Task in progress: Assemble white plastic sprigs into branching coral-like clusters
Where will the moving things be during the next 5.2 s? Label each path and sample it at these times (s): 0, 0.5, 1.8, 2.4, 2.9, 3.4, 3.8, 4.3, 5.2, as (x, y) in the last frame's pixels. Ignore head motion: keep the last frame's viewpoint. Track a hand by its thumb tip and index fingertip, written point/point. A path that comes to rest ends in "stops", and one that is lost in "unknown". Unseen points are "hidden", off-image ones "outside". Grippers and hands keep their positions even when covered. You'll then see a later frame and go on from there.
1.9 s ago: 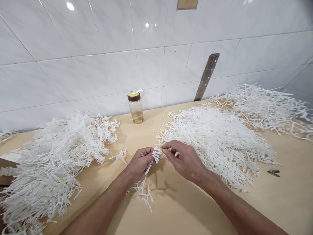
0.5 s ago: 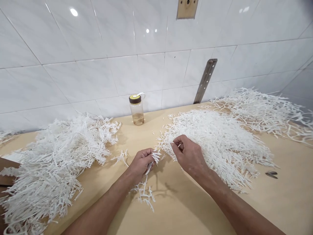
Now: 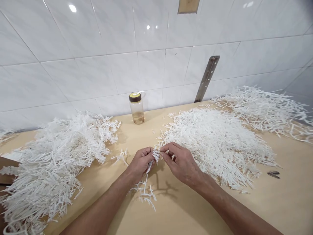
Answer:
right hand: (164, 153)/(161, 154) (164, 154)/(160, 156) (162, 156)/(160, 154) (162, 156)/(160, 154) (162, 156)/(159, 157) (163, 155)/(160, 158) (163, 155)/(160, 158) (164, 156)/(163, 159) (166, 152)/(167, 156)

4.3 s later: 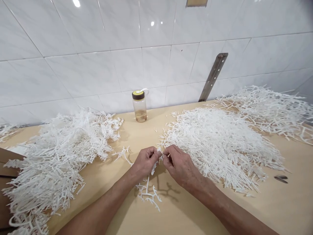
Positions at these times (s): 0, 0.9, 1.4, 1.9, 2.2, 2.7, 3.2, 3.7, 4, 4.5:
left hand: (165, 151)/(157, 160) (159, 149)/(156, 157) (158, 146)/(154, 155) (159, 145)/(154, 157) (159, 145)/(154, 157) (158, 145)/(155, 157) (159, 146)/(154, 157) (156, 144)/(154, 155) (158, 144)/(155, 154) (159, 145)/(155, 157)
right hand: (167, 155)/(165, 158) (169, 151)/(170, 155) (180, 139)/(180, 141) (164, 152)/(160, 153) (162, 152)/(159, 154) (161, 152)/(160, 154) (163, 153)/(161, 157) (179, 141)/(180, 144) (173, 144)/(173, 141) (162, 154)/(161, 156)

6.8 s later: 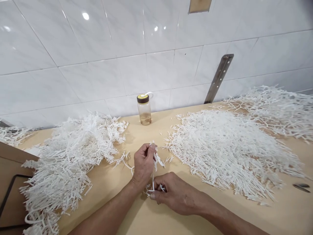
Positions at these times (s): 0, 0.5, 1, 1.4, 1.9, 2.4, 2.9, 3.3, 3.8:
white branching plastic sprig, sparse: (154, 172) (172, 152) (173, 143) (165, 140) (164, 149) (168, 139) (182, 130) hidden hidden
left hand: (155, 144)/(156, 152) (170, 164)/(176, 148) (159, 148)/(157, 135) (163, 145)/(164, 146) (167, 146)/(168, 151) (160, 146)/(163, 147) (155, 146)/(156, 150) (155, 146)/(155, 150) (152, 142)/(152, 144)
right hand: (155, 193)/(159, 200) (178, 143)/(177, 149) (188, 135)/(186, 140) (171, 150)/(166, 152) (163, 161)/(167, 170) (166, 151)/(173, 163) (200, 129)/(201, 138) (222, 118)/(222, 113) (163, 163)/(159, 161)

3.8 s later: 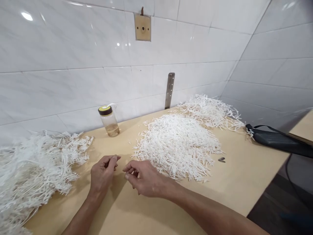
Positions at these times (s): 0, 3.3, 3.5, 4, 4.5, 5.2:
white branching plastic sprig, bushy: hidden (88, 160) (85, 160) (88, 173) (103, 161) (101, 167)
left hand: (117, 156)/(119, 157) (91, 174)/(104, 161) (92, 172)/(106, 158) (114, 182)/(122, 172) (90, 166)/(97, 156) (65, 151)/(61, 168)
right hand: (128, 175)/(124, 174) (119, 190)/(119, 197) (119, 190)/(119, 197) (116, 161)/(114, 168) (102, 156)/(110, 159) (102, 157)/(115, 164)

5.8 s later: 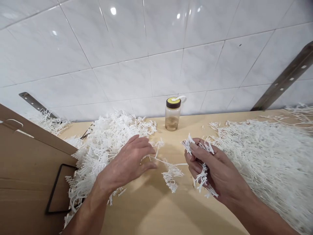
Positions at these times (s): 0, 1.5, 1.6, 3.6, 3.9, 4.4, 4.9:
white branching plastic sprig, bushy: (179, 166) (174, 160) (179, 170) (218, 172) (180, 172) (165, 169) (168, 176)
left hand: (156, 160)/(155, 155) (131, 134)/(131, 137) (153, 151)/(146, 161) (163, 158)/(166, 153) (154, 143)/(156, 140) (156, 151)/(157, 149) (155, 155)/(165, 150)
right hand: (190, 144)/(195, 158) (190, 160)/(193, 163) (184, 161)/(181, 151) (224, 139)/(233, 163) (175, 160)/(177, 163) (186, 152)/(184, 143) (195, 160)/(191, 146)

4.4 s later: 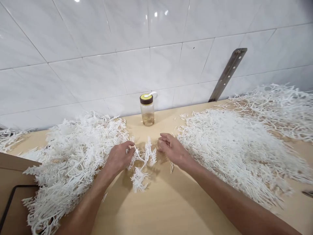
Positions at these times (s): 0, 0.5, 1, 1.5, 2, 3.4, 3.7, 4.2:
white branching plastic sprig, bushy: (143, 163) (146, 169) (150, 175) (155, 164) (159, 166) stops
left hand: (133, 148)/(135, 146) (132, 152)/(142, 145) (154, 163)/(149, 162) (155, 150)/(157, 144) (157, 147)/(161, 143) (167, 146)/(165, 149) (168, 146)/(165, 148) (166, 148)/(166, 149)
right hand: (159, 144)/(158, 136) (168, 149)/(164, 138) (169, 149)/(163, 145) (165, 157)/(162, 153) (170, 154)/(168, 154) (172, 146)/(170, 146) (171, 144)/(168, 147) (171, 142)/(170, 149)

